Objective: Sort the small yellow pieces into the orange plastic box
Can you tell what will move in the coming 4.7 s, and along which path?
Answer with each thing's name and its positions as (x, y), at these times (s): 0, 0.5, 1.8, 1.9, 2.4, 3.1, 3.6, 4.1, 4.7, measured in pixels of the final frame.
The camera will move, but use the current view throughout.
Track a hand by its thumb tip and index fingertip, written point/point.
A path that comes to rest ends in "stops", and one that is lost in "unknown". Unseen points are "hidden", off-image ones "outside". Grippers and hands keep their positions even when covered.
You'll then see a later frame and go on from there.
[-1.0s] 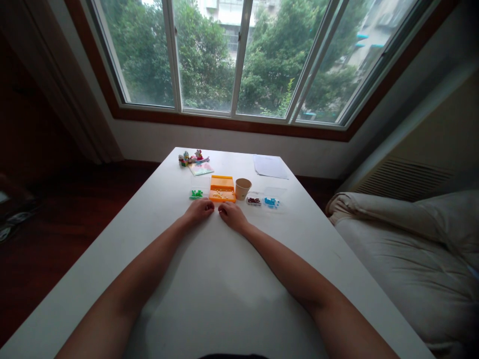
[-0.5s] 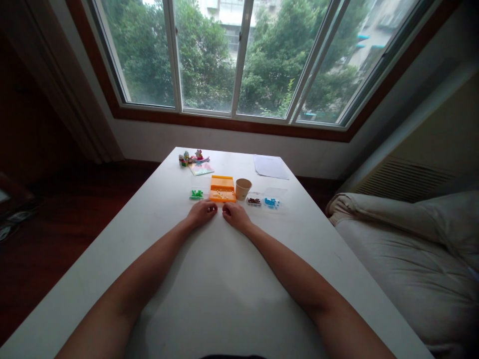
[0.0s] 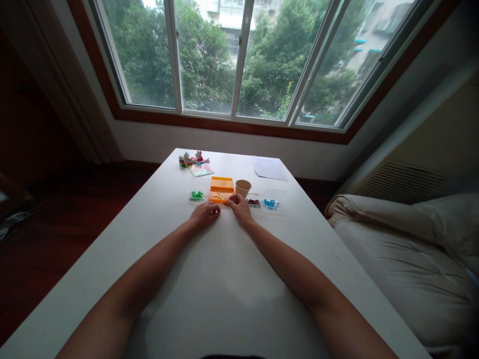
small yellow piece: hidden hidden (225, 212) (226, 212) (224, 210) (218, 196) hidden hidden hidden
small yellow piece: hidden hidden hidden hidden hidden (218, 215) (219, 217) (219, 197) hidden
left hand: (218, 214)/(219, 214) (216, 214)/(219, 215) (222, 215)/(223, 217) (223, 216)/(224, 218) (223, 210)/(224, 212) (218, 196)/(220, 197) (218, 218)/(220, 219) (220, 198)/(220, 198) (225, 210)/(226, 211)
right hand: (227, 200)/(229, 201) (227, 194)/(225, 191) (231, 213)/(227, 213) stops

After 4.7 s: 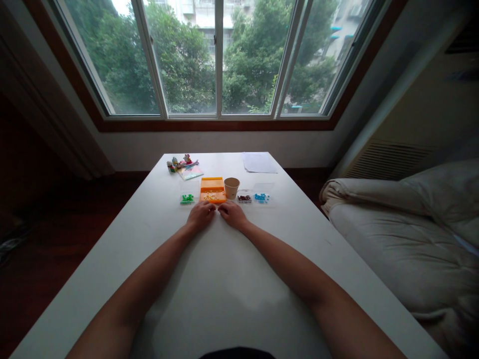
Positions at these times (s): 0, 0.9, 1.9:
left hand: (213, 210)/(215, 211) (216, 227)/(217, 212) unknown
right hand: (221, 210)/(219, 211) (225, 229)/(223, 213) unknown

